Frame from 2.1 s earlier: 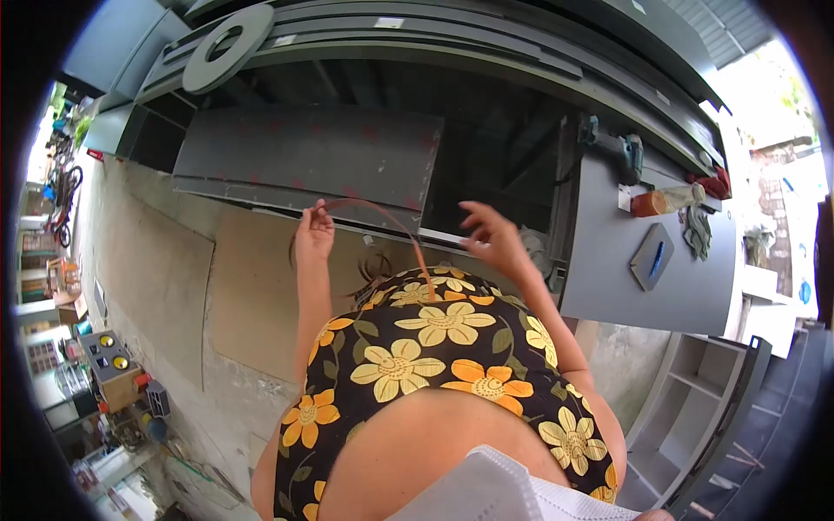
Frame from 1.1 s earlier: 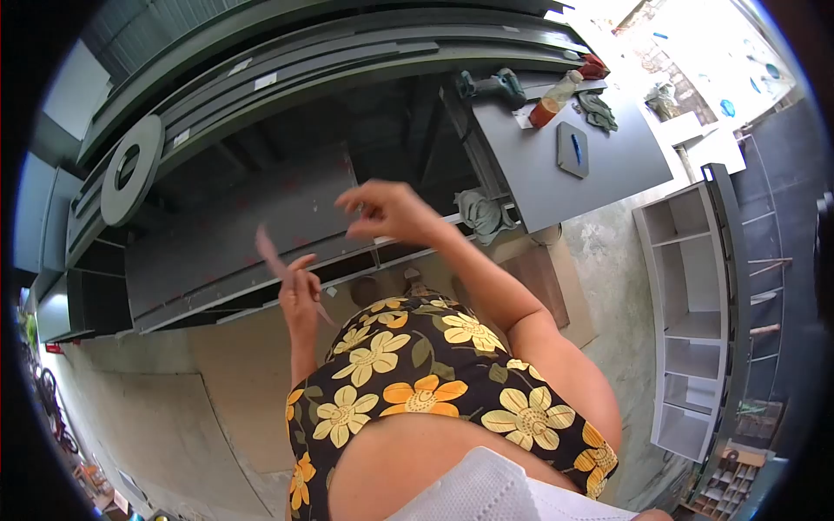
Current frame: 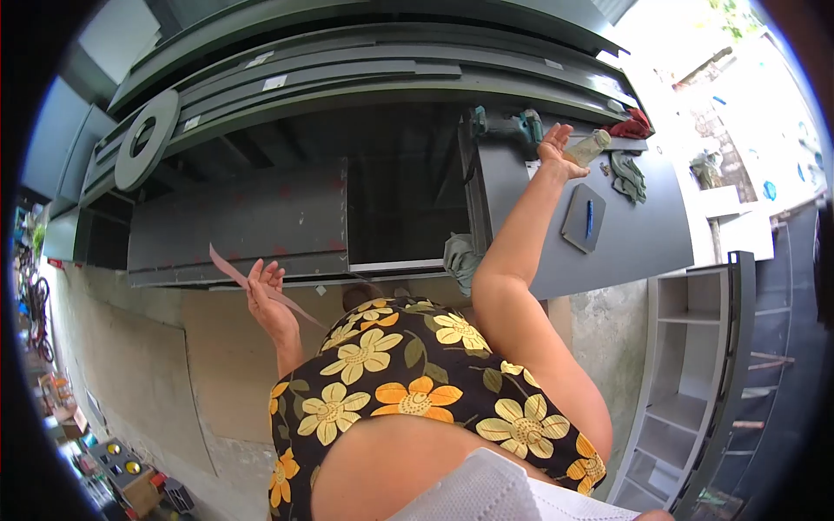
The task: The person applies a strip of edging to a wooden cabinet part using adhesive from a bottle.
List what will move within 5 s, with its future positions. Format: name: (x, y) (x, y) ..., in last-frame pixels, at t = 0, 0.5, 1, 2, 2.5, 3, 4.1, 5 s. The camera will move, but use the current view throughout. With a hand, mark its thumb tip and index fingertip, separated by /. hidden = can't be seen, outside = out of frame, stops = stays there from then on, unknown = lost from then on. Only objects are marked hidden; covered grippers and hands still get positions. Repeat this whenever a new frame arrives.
reddish-brown edge banding strip: (289, 303) (260, 311) (199, 357) (88, 331) (75, 288) hidden (163, 255) (183, 253)
plastic bottle of amber glue: (585, 150) (551, 136) (457, 132) (344, 152) (236, 188) hidden (216, 189) (248, 210)
left hand: (251, 279)/(260, 261) (220, 293)/(224, 273) (123, 352)/(133, 343) unknown
right hand: (591, 174)/(571, 134) (569, 143)/(553, 127) (479, 132)/(465, 119) (359, 145)/(348, 139) (245, 183)/(243, 177) unknown

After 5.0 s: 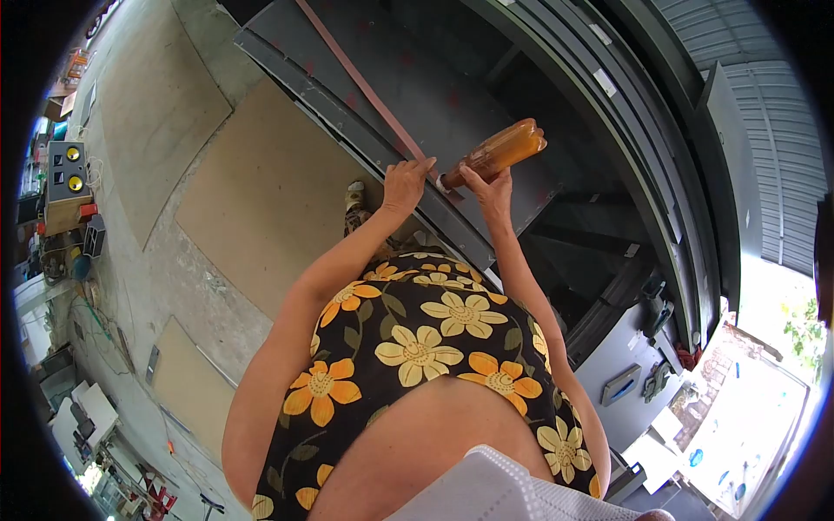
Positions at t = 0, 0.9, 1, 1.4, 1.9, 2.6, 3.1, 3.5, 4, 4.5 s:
reddish-brown edge banding strip: (362, 85) (364, 102) (364, 103) (364, 97) (359, 95) (360, 95) (349, 97) (347, 100) (336, 93) (331, 91)
plastic bottle of amber glue: (495, 154) (497, 167) (497, 169) (491, 174) (468, 166) (463, 149) (448, 147) (439, 143) (433, 129) (432, 123)
left hand: (422, 172)/(432, 160) (417, 177)/(423, 163) (417, 177)/(421, 162) (413, 179)/(417, 163) (410, 176)/(392, 146) (407, 169)/(410, 166) (393, 166)/(401, 165) (384, 162)/(395, 154) (380, 158)/(392, 150) (377, 162)/(390, 148)
right hand: (466, 168)/(484, 153) (517, 160)/(496, 161) (517, 161)/(495, 162) (503, 165)/(482, 167) (467, 164)/(459, 162) (449, 159)/(450, 152) (433, 160)/(434, 151) (423, 164)/(426, 149) (419, 154)/(425, 137) (415, 145)/(419, 129)

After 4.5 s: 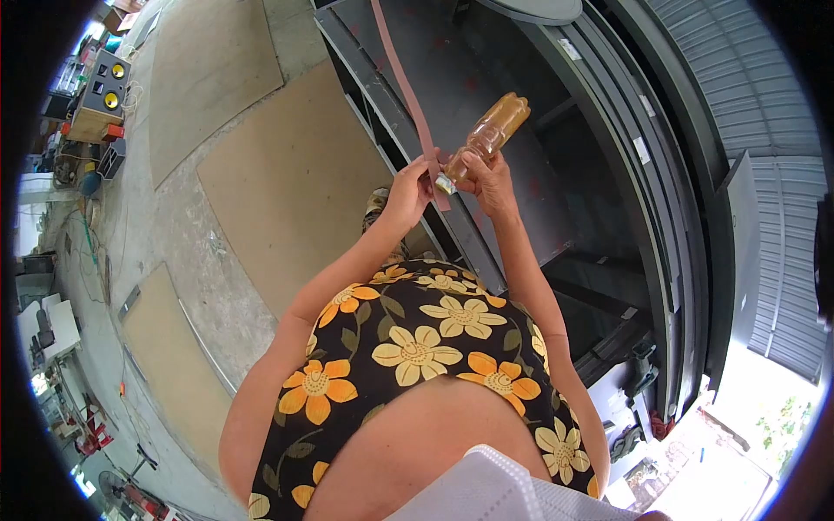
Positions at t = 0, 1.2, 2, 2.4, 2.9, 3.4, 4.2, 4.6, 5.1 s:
reddish-brown edge banding strip: (404, 83) (407, 87) (396, 108) (390, 97) (391, 102) (398, 102) (383, 110) (382, 107) (383, 170)
plastic bottle of amber glue: (486, 139) (475, 124) (452, 117) (447, 107) (440, 102) (442, 101) (420, 110) (407, 105) (403, 109)
left hand: (426, 160)/(440, 152) (440, 207)/(450, 187) (449, 236)/(454, 204) (453, 233)/(454, 196) (459, 238)/(460, 205) (447, 216)/(449, 193) (397, 187)/(413, 181) (382, 203)/(398, 192) (377, 209)/(391, 196)
right hand: (468, 154)/(472, 142) (455, 133)/(460, 123) (440, 128)/(442, 117) (436, 115)/(436, 110) (431, 111)/(429, 106) (432, 104)/(432, 102) (410, 118)/(411, 112) (398, 113)/(399, 108) (395, 116)/(392, 113)

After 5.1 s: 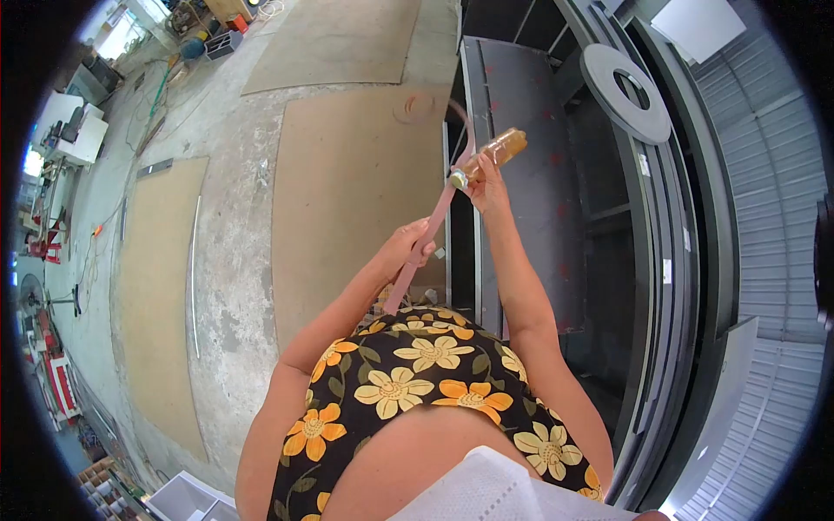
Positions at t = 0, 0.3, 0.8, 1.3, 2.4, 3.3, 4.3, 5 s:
reddish-brown edge banding strip: (447, 195) (431, 201) (418, 197) (401, 164) (490, 39) hidden (563, 177) (507, 179)
plastic bottle of amber glue: (490, 156) (478, 160) (458, 159) (447, 124) (577, 1) hidden (654, 177) (587, 178)
left hand: (426, 222)/(443, 219) (412, 227)/(427, 225) (382, 237)/(398, 238) (329, 244)/(350, 244) (320, 197)/(350, 198) unknown
right hand: (481, 157)/(479, 154) (473, 161)/(465, 161) (452, 158)/(447, 158) (439, 123)/(438, 123) outside unknown

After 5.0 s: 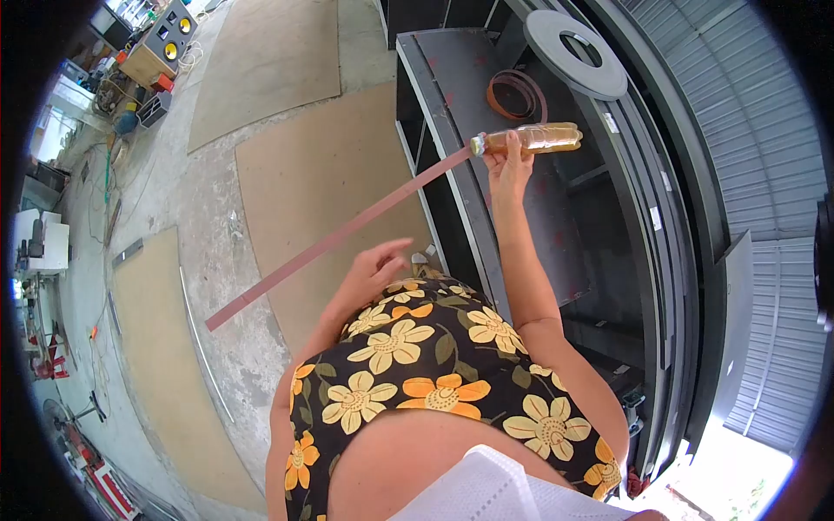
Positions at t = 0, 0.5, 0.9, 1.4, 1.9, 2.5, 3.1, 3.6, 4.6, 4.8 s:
reddish-brown edge banding strip: (443, 167) (427, 194) (428, 201) (433, 203) (429, 208) (436, 216) (438, 216) (442, 225) (447, 231) (446, 231)
plastic bottle of amber glue: (528, 139) (500, 168) (505, 173) (530, 174) (501, 181) (525, 185) (541, 192) (540, 191) (531, 230) (529, 230)
left hand: (401, 261)/(405, 242) (427, 207)/(419, 186) (404, 224)/(402, 209) (386, 236)/(384, 220) (399, 237)/(398, 215) (394, 243)/(399, 225) (384, 247)/(392, 230) (383, 252)/(393, 236) (410, 258)/(413, 247) (404, 258)/(407, 249)
right hand: (512, 135)/(520, 134) (480, 169)/(489, 165) (486, 173)/(495, 171) (513, 170)/(521, 169) (489, 180)/(492, 175) (506, 183)/(516, 182) (525, 187)/(533, 188) (526, 186)/(532, 186) (524, 223)/(523, 224) (523, 225)/(522, 224)

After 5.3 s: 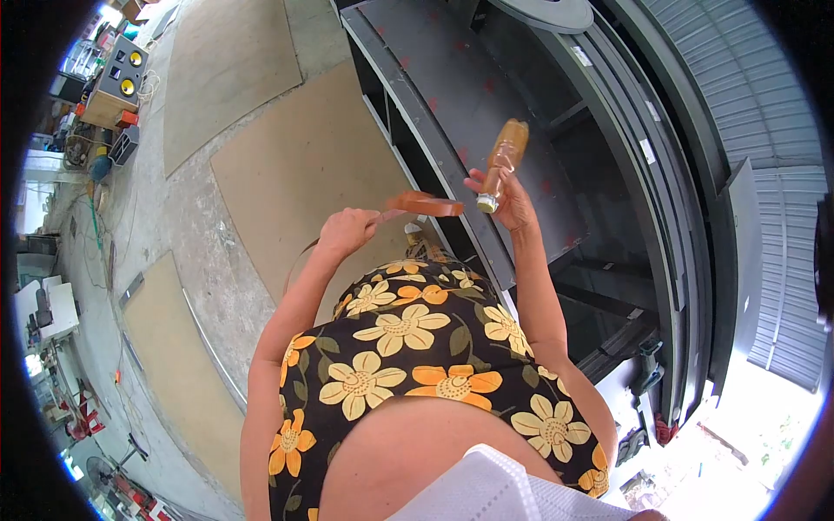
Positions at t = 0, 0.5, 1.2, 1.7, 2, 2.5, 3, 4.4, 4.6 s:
reddish-brown edge banding strip: (414, 204) (394, 209) (420, 226) (465, 220) (457, 235) (469, 242) (472, 232) (441, 192) (432, 190)
plastic bottle of amber glue: (503, 164) (436, 172) (474, 152) (593, 188) (584, 209) (565, 170) (546, 160) (553, 171) (555, 177)
left hand: (373, 226)/(374, 222) (368, 228)/(371, 224) (356, 242)/(361, 235) (361, 242)/(365, 232) (348, 253)/(353, 244) (362, 270)/(360, 258) (373, 272)/(363, 260) (368, 220)/(361, 222) (355, 216)/(346, 213)
right hand: (503, 171)/(490, 163) (441, 176)/(425, 183) (489, 163)/(458, 153) (599, 193)/(588, 175) (589, 207)/(582, 196) (569, 174)/(560, 160) (553, 159)/(539, 150) (557, 168)/(545, 162) (557, 174)/(546, 169)

